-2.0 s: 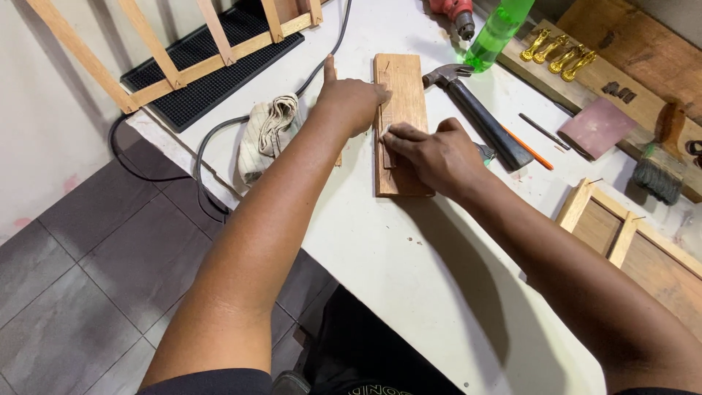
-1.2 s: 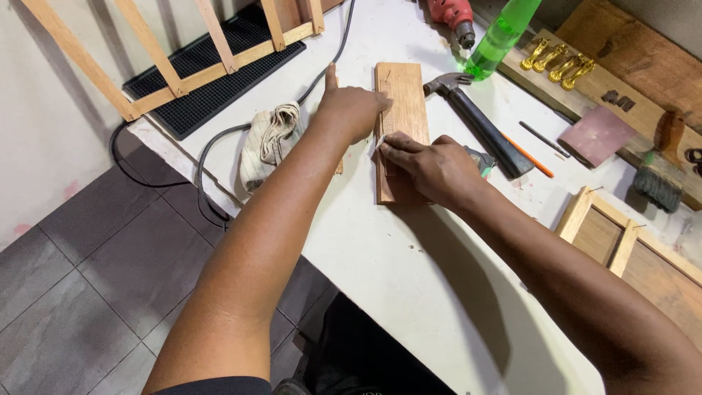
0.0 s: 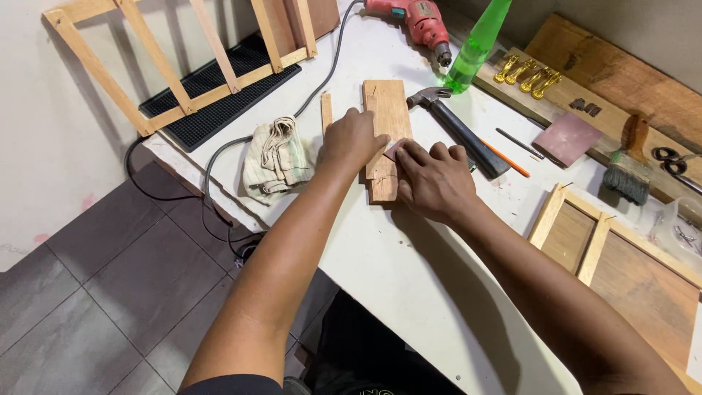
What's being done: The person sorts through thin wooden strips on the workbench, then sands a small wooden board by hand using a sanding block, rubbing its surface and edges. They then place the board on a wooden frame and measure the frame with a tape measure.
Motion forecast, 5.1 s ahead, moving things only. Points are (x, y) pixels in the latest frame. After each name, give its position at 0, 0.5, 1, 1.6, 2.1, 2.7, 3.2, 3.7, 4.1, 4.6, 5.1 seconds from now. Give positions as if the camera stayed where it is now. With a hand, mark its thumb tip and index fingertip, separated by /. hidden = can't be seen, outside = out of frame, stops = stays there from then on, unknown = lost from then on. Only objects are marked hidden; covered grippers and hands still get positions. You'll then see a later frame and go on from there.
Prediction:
folded maroon sandpaper: (396, 151) (392, 153) (397, 148) (383, 145) (377, 129) (384, 137) (375, 110) (377, 136) (376, 112) (380, 140) (375, 124)
left hand: (388, 140)/(369, 125) (379, 135)/(371, 121) (375, 129)/(369, 114) (377, 159)/(376, 121) (384, 177)/(364, 108) (389, 174)/(360, 114) (386, 175)/(361, 116) (379, 167)/(370, 119) (383, 172)/(366, 125) (383, 174)/(367, 106) (378, 160)/(373, 116)
right hand: (405, 181)/(402, 150) (383, 166)/(384, 151) (403, 157)/(404, 147) (388, 164)/(383, 142) (390, 145)/(378, 127) (393, 158)/(385, 136) (389, 128)/(376, 107) (384, 159)/(375, 139) (392, 133)/(375, 114) (393, 160)/(377, 141) (390, 145)/(378, 129)

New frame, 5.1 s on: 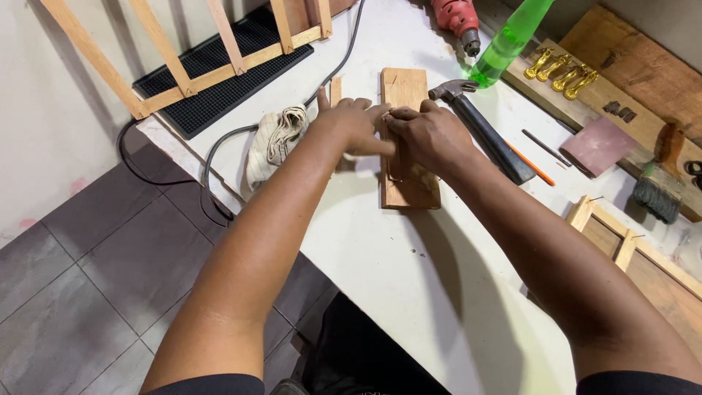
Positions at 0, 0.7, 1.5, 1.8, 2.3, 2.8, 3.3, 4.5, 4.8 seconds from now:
thin wooden strip: (393, 132) (389, 120) (389, 124) (388, 127) (388, 125) (390, 122) (391, 134) (417, 122) (416, 104)
folded maroon sandpaper: (389, 115) (388, 129) (396, 139) (387, 107) (394, 148) (389, 121) (416, 160) (424, 168) (424, 168)
left hand: (389, 156)/(386, 104) (356, 114)/(385, 101) (335, 115)/(385, 102) (335, 114)/(383, 102) (333, 116)/(384, 100) (340, 111)/(385, 98) (394, 142)/(379, 131) (421, 125)/(406, 119) (384, 89)/(371, 99)
right hand: (404, 140)/(391, 120) (410, 152)/(384, 132) (410, 160)/(383, 141) (401, 124)/(381, 112) (417, 181)/(387, 152) (406, 138)/(384, 127) (421, 183)/(410, 161) (432, 126)/(430, 118) (458, 111)/(456, 106)

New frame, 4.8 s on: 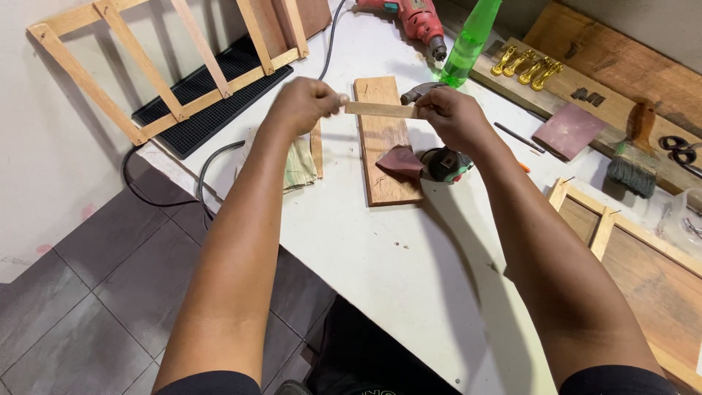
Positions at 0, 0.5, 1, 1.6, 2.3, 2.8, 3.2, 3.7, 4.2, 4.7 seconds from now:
thin wooden strip: (381, 110) (387, 119) (359, 155) (460, 162) outside outside outside outside outside hidden
left hand: (347, 99)/(338, 109) (360, 126)/(362, 119) (352, 183)/(350, 177) (426, 164)/(425, 148) outside outside outside outside (603, 361)/(622, 348) (406, 258)/(415, 234)
right hand: (420, 112)/(419, 108) (420, 115)/(418, 113) (368, 115)/(373, 88) (500, 172)/(499, 153) outside outside outside outside (668, 390)/(671, 367) (436, 258)/(432, 237)

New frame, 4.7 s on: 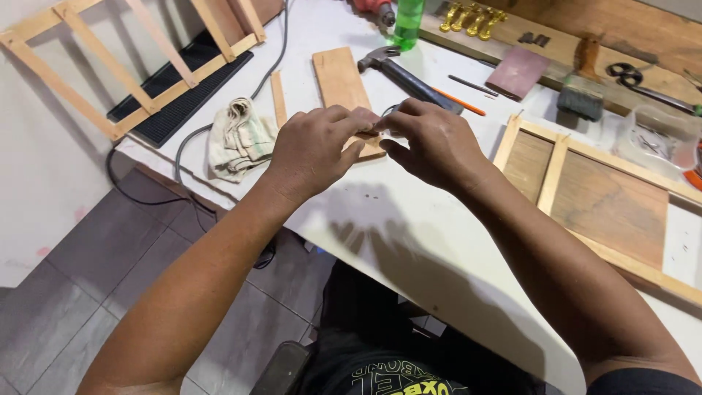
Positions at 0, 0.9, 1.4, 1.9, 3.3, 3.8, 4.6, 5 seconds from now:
thin wooden strip: (280, 104) (292, 100) (299, 89) (313, 67) (338, 98) (337, 95) (335, 95) (337, 105)
folded maroon sandpaper: (364, 118) (364, 118) (364, 118) (364, 118) hidden (355, 109) (326, 95) (320, 69)
left hand: (361, 150)/(366, 128) (289, 97)/(277, 91) (294, 89)/(280, 74) (301, 73)/(296, 62) (335, 95)/(321, 74) (335, 94)/(321, 74) (325, 111)/(303, 69) (329, 112)/(305, 72)
right hand: (385, 146)/(380, 130) (302, 103)/(304, 99) (306, 102)/(300, 88) (310, 79)/(312, 66) (339, 100)/(334, 81) (350, 100)/(358, 94) (339, 102)/(321, 83) (330, 80)/(315, 59)

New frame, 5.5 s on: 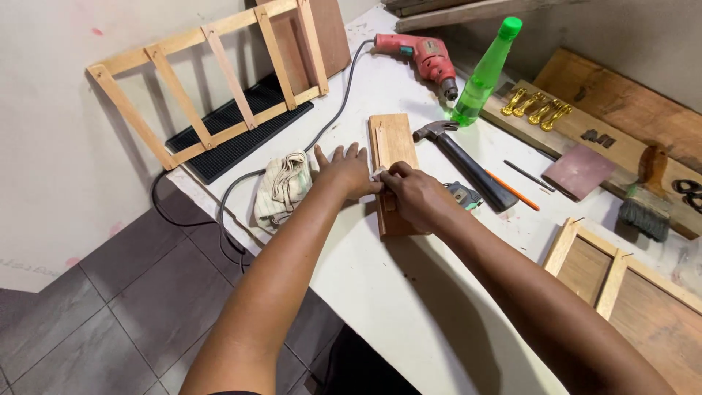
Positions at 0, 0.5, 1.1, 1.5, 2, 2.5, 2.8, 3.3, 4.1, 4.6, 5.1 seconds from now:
folded maroon sandpaper: (381, 174) (383, 144) (382, 181) (384, 142) (383, 179) (382, 146) (382, 136) (389, 174) (384, 156) (388, 170) (384, 138)
left hand: (379, 189)/(362, 148) (387, 203)/(364, 144) (387, 200)/(369, 145) (387, 202)/(370, 144) (391, 205)/(367, 146) (390, 198)/(368, 140) (386, 199)/(366, 140) (390, 192)/(366, 143) (388, 198)/(361, 143) (392, 197)/(362, 144) (387, 200)/(366, 142)
right hand: (404, 196)/(381, 173) (395, 165)/(386, 146) (403, 201)/(388, 185) (398, 164)/(386, 143) (409, 211)/(389, 187) (387, 164)/(387, 150) (400, 173)/(387, 138) (396, 182)/(390, 178) (404, 179)/(391, 156) (400, 186)/(394, 173) (399, 163)/(389, 144)

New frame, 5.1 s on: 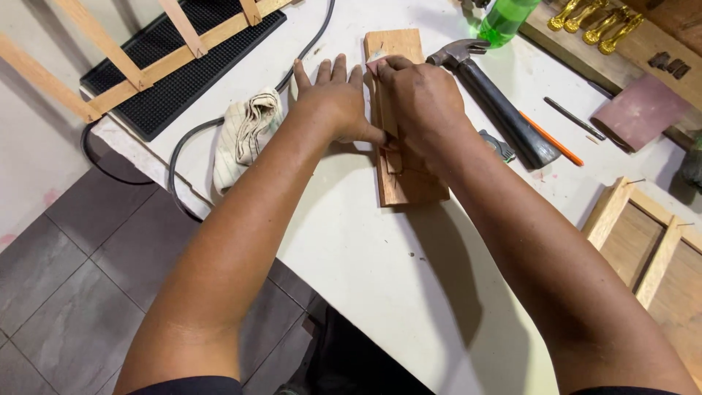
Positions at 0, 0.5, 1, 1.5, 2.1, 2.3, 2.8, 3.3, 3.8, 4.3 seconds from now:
thin wooden strip: (387, 113) (385, 104) (390, 110) (390, 105) (390, 113) (387, 117) (390, 99) (390, 108) (386, 102) (388, 102)
folded maroon sandpaper: (377, 63) (382, 118) (378, 54) (386, 113) (374, 57) (377, 69) (388, 102) (374, 52) (384, 113) (373, 49)
left hand: (381, 148)/(355, 66) (385, 138)/(349, 66) (386, 148)/(360, 63) (390, 139)/(355, 70) (382, 149)/(355, 66) (379, 150)/(354, 71) (395, 137)/(359, 64) (384, 141)/(358, 53) (390, 141)/(352, 59) (384, 141)/(361, 55)
right hand: (398, 98)/(385, 70) (402, 142)/(391, 129) (396, 69)/(380, 55) (398, 131)/(387, 118) (387, 65)/(373, 54) (392, 87)/(378, 68) (396, 132)/(400, 123) (381, 71)/(377, 53) (399, 134)/(389, 123) (387, 60)/(376, 50)

